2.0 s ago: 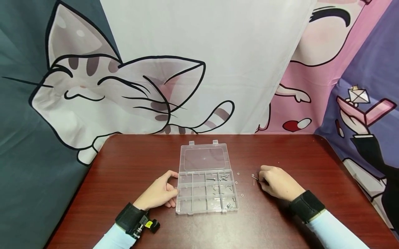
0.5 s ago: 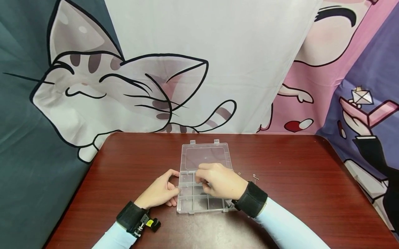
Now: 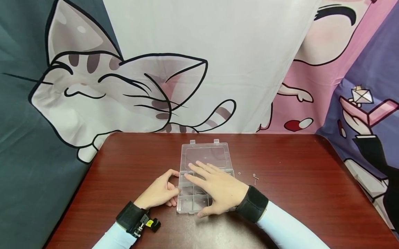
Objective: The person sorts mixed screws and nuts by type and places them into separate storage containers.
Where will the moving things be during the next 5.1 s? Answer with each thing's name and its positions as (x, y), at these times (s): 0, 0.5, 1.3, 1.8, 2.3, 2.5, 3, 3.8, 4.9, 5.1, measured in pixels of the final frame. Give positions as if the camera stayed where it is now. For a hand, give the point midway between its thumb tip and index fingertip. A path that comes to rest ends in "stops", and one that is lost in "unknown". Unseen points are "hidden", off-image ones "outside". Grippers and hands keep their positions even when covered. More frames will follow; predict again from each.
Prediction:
right hand: (187, 195) (217, 180) (252, 179) (252, 178) (243, 177) (231, 177) (202, 182) (183, 198) (241, 182) (248, 184)

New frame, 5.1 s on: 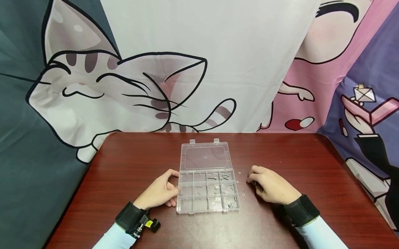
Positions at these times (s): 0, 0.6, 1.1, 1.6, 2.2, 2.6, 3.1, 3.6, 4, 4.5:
right hand: (248, 184) (252, 186) (252, 186) (237, 182) (201, 183) (195, 185) (182, 196) (209, 183) (236, 173) (249, 175)

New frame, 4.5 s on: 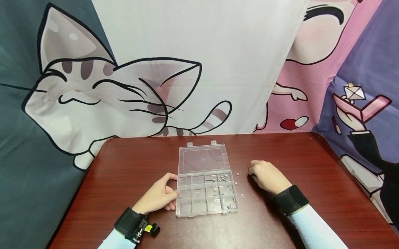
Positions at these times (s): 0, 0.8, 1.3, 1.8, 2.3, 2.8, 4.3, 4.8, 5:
right hand: (247, 176) (247, 174) (238, 177) (204, 200) (195, 207) (182, 217) (235, 177) stops

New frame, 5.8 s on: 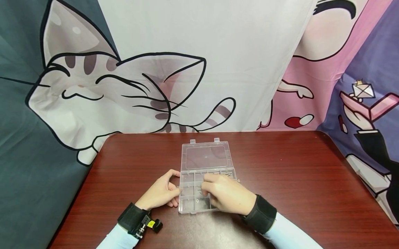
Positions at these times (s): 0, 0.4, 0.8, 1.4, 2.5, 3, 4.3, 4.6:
right hand: (206, 195) (194, 203) (195, 202) (184, 211) (239, 196) (241, 195) (202, 199) (198, 203)

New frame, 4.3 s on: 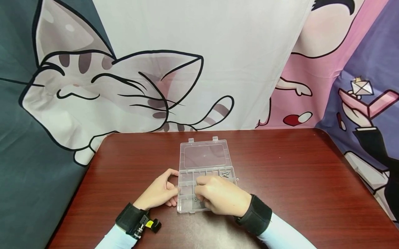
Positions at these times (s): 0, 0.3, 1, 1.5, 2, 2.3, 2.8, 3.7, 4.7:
right hand: (201, 199) (196, 203) (180, 215) (189, 196) (212, 170) (231, 172) (234, 181) (233, 180) (197, 200)

